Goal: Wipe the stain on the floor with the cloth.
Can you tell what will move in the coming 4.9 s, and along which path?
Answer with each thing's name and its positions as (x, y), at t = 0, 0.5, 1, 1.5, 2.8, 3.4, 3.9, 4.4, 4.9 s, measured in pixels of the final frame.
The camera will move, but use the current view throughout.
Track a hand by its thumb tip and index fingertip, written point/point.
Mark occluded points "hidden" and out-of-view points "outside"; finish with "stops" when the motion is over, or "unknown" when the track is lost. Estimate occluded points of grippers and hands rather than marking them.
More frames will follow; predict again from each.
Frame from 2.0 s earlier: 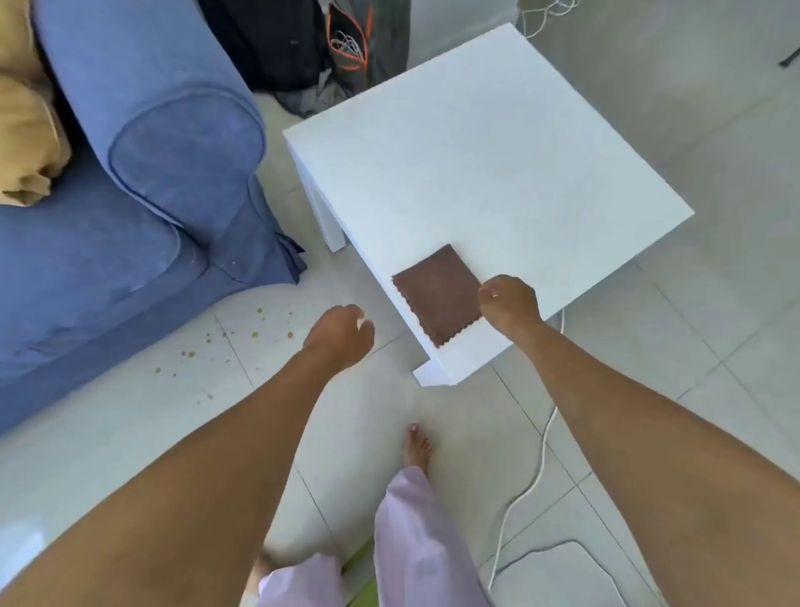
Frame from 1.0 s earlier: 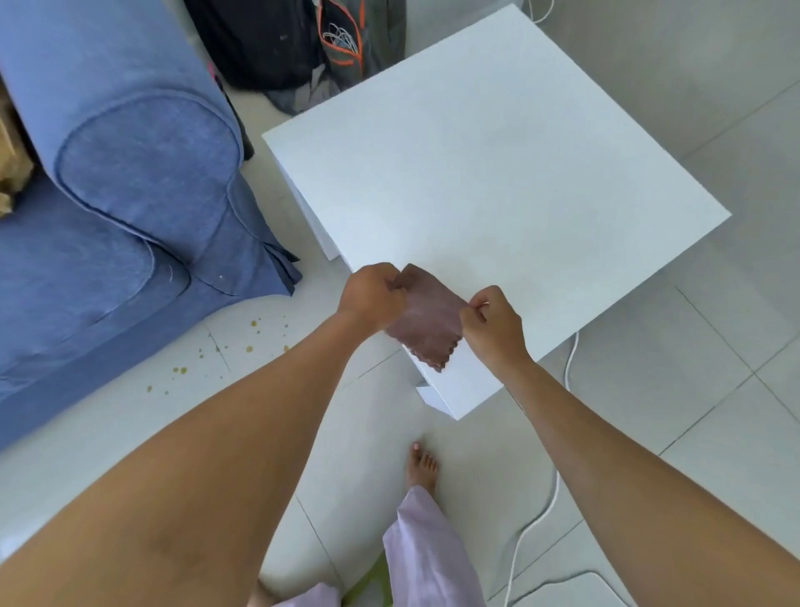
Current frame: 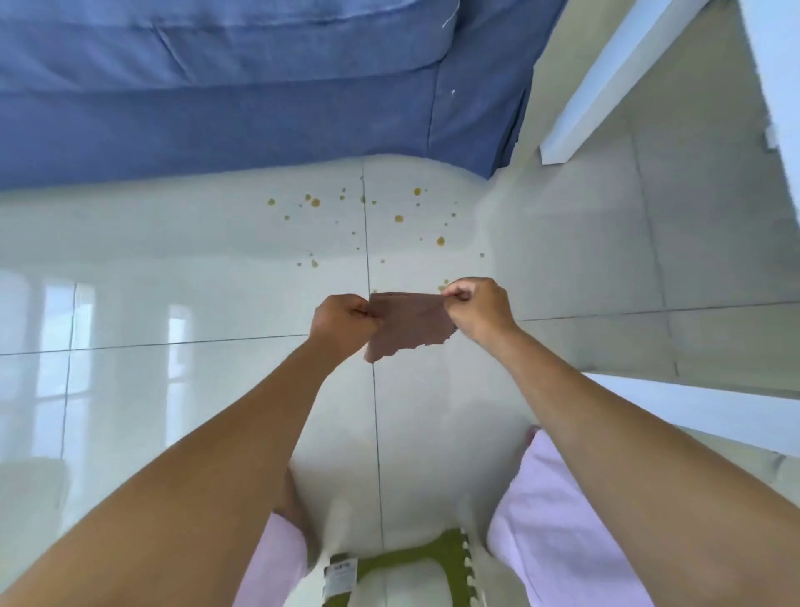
brown cloth: (408, 323) (400, 330) (403, 325) (403, 256) (336, 239) (315, 225) (315, 195) (352, 196) (354, 242)
left hand: (372, 323)/(378, 325) (375, 326)/(372, 325) (306, 314)/(283, 295) (305, 315)/(280, 297) (284, 283)/(260, 267) (282, 283)/(259, 266) (281, 284)/(258, 266) stops
right hand: (456, 299)/(439, 299) (428, 311)/(423, 311) (393, 346)/(386, 329) (381, 272)/(383, 252) (322, 255)/(317, 235) (302, 241)/(295, 222) (296, 209)/(296, 190) (333, 209)/(335, 189) (341, 258)/(338, 237)

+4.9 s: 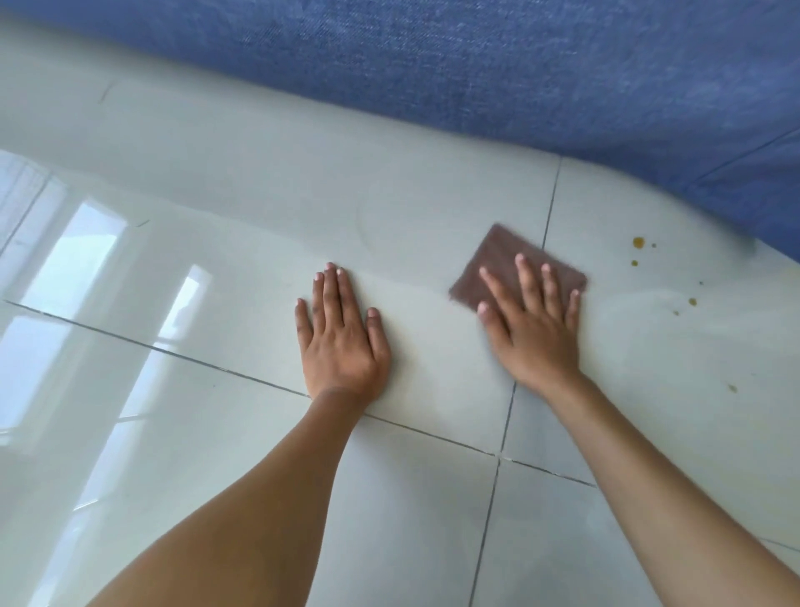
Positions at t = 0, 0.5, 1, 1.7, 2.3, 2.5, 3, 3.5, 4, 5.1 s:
brown cloth: (518, 284) (463, 268) (446, 321) (606, 406) (598, 299) (685, 390) (545, 317) (679, 249) (535, 425) (586, 553)
left hand: (368, 310)/(332, 267) (367, 308)/(332, 266) (366, 311)/(333, 267) (456, 356)/(430, 305) (456, 353)/(433, 302) (456, 353)/(433, 302) (458, 354)/(432, 302) (456, 353)/(433, 302) (456, 351)/(433, 302) (526, 497)/(550, 424)
right hand: (485, 303)/(487, 265) (447, 300)/(428, 265) (415, 355)/(409, 316) (570, 431)/(569, 386) (561, 312)/(565, 275) (643, 399)/(645, 362) (514, 348)/(506, 309) (638, 243)/(653, 217) (513, 460)/(492, 418) (667, 577)/(651, 569)

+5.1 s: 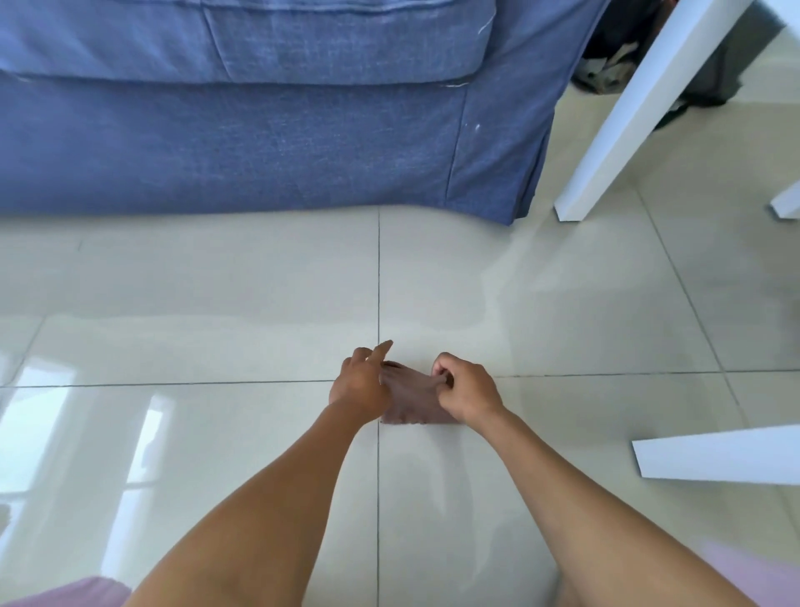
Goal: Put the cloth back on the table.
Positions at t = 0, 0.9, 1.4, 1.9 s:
brown cloth: (414, 395) (489, 267) outside outside
left hand: (378, 380)/(387, 342) (432, 217)/(433, 225) outside outside
right hand: (448, 388)/(435, 383) (569, 244)/(555, 222) outside outside

